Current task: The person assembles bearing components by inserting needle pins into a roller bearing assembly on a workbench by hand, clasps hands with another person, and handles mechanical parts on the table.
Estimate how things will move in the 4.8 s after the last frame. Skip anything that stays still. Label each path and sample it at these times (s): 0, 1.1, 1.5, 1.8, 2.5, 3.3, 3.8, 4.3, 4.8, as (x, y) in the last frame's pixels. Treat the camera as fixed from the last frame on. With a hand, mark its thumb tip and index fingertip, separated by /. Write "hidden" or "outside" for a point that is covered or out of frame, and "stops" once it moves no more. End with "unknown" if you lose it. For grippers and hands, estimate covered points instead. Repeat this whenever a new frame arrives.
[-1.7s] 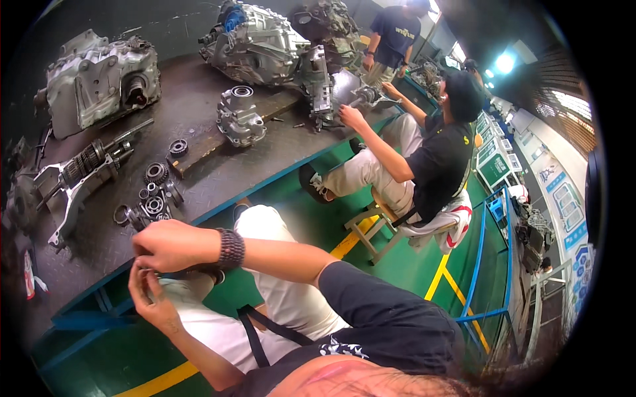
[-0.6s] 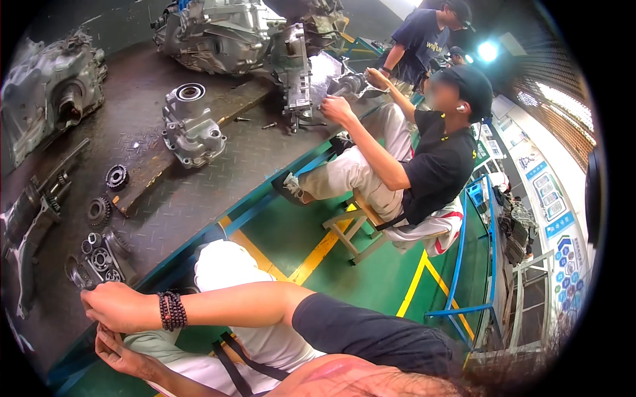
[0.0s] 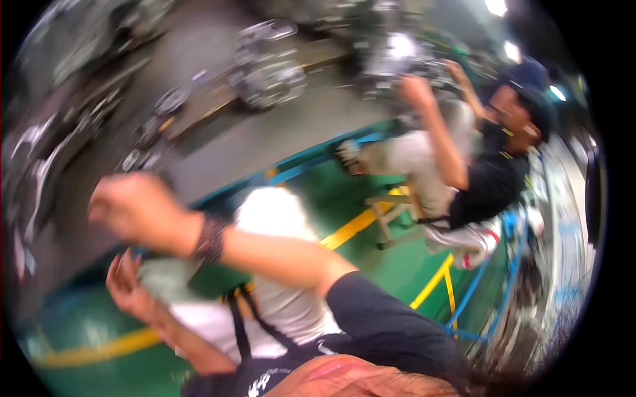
thin metal wire pin: hidden (121, 171) (139, 143) (128, 135) (125, 147) (131, 153) (130, 151) (129, 145) (117, 142)
left hand: (125, 259)/(116, 254) (141, 220)/(135, 218) (110, 228)/(104, 226) (83, 202)/(80, 200) (119, 153)/(117, 147) (122, 165)/(121, 157) (122, 162)/(122, 151) (124, 157)/(119, 141) (116, 150)/(112, 139)
right hand: (99, 214)/(101, 208) (127, 165)/(125, 161) (144, 137)/(142, 133) (131, 134)/(130, 123) (133, 141)/(133, 134) (139, 145)/(140, 138) (137, 146)/(136, 135) (134, 137)/(136, 129) (120, 138)/(121, 129)

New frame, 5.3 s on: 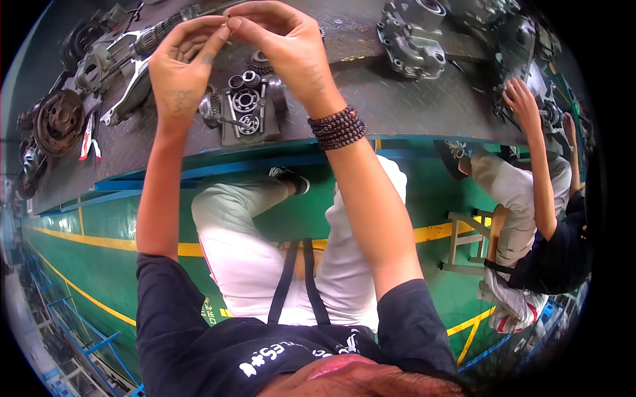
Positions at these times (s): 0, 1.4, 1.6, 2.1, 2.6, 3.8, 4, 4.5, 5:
thin metal wire pin: (227, 21) (163, 151) (155, 167) (168, 153) (153, 146) (186, 142) (187, 143) (218, 98) (255, 55)
left hand: (225, 29)/(222, 17) (161, 159)/(162, 145) (164, 164)/(156, 151) (193, 226)/(170, 217) (185, 225)/(173, 214) (154, 208)/(153, 189) (187, 186)/(180, 162) (233, 77)/(227, 68) (244, 60)/(242, 56)
right hand: (241, 19)/(236, 11) (176, 153)/(172, 143) (177, 157)/(175, 147) (179, 148)/(178, 141) (168, 138)/(165, 130) (191, 133)/(204, 127) (187, 133)/(203, 133) (239, 58)/(241, 82) (257, 50)/(262, 60)

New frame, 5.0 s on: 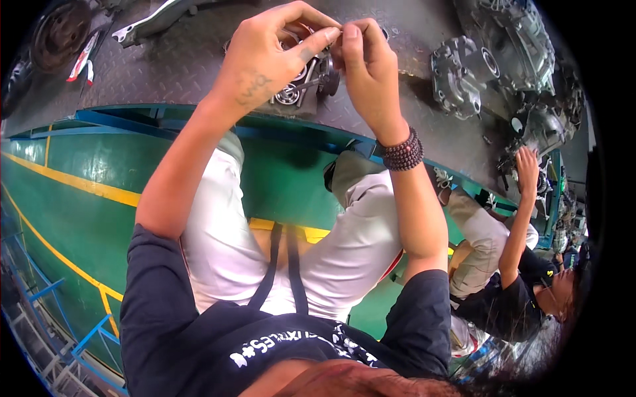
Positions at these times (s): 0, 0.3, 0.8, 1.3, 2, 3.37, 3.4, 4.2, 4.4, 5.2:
thin metal wire pin: (341, 30) (320, 22) (321, 11) (299, 18) (315, 45) (313, 39) (313, 39) (292, 41) (249, 38) (262, 46)
left hand: (334, 30)/(329, 24) (315, 20)/(315, 20) (317, 8)/(320, 3) (290, 18)/(291, 2) (308, 46)/(312, 38) (303, 47)/(309, 37) (304, 47)/(310, 38) (285, 42)/(287, 32) (246, 26)/(245, 16) (253, 48)/(255, 37)
right hand: (346, 26)/(338, 36) (321, 31)/(324, 31) (320, 16)/(330, 16) (300, 26)/(311, 25) (317, 52)/(326, 55) (318, 52)/(326, 39) (318, 52)/(326, 39) (318, 46)/(328, 41) (341, 39)/(346, 38) (340, 77)/(336, 59)

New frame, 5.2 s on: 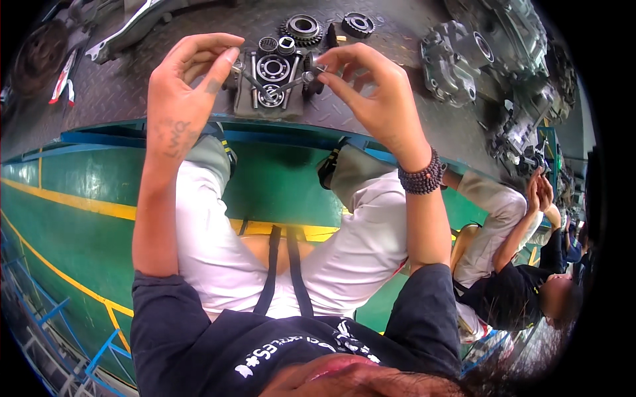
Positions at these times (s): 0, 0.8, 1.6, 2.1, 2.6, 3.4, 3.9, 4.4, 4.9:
thin metal wire pin: (244, 50) (287, 75) (301, 88) (277, 51) (277, 57) (246, 56) (230, 49) stops
left hand: (234, 52)/(236, 40) (264, 77)/(266, 65) (288, 91)/(294, 75) (268, 62)/(269, 46) (266, 59)/(268, 41) (237, 56)/(239, 41) (221, 49)/(228, 34) (215, 49)/(222, 35) (215, 48)/(220, 35)
right hand: (330, 76)/(324, 57) (303, 86)/(323, 57) (490, 118)/(476, 96) (526, 177)/(522, 164) (536, 214)/(528, 206) (521, 182)/(525, 165) (451, 180)/(446, 175) (380, 208)/(376, 206) (372, 213)/(368, 211)

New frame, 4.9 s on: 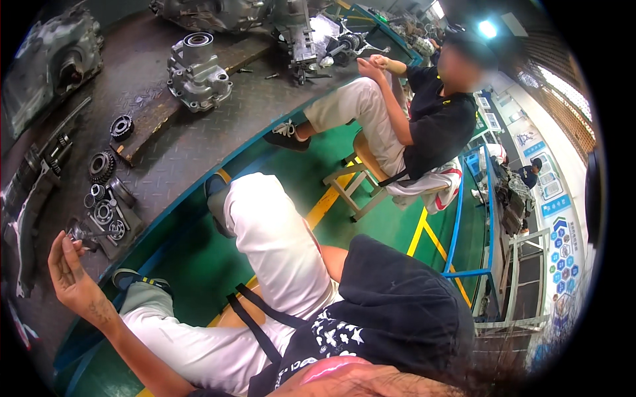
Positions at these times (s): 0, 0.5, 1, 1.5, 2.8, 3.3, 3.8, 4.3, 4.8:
right hand: (278, 217)/(273, 219) (278, 219)/(273, 220) (277, 220)/(272, 221) (278, 220)/(272, 222) (281, 215)/(276, 216) (329, 151)/(319, 144) (357, 111)/(343, 98) stops

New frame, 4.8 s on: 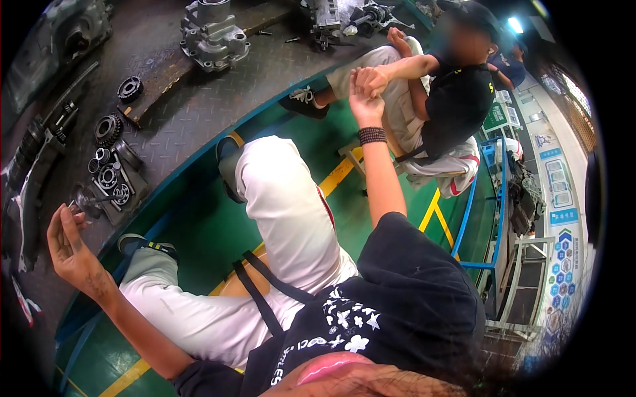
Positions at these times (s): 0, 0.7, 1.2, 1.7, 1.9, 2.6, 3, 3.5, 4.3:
right hand: (377, 81)/(368, 68) (376, 81)/(368, 67) (372, 81)/(362, 70) (365, 77)/(356, 70) (364, 77)/(356, 71) (368, 65)/(362, 60) (370, 71)/(362, 64) (367, 72)/(359, 68) (377, 84)/(369, 78)

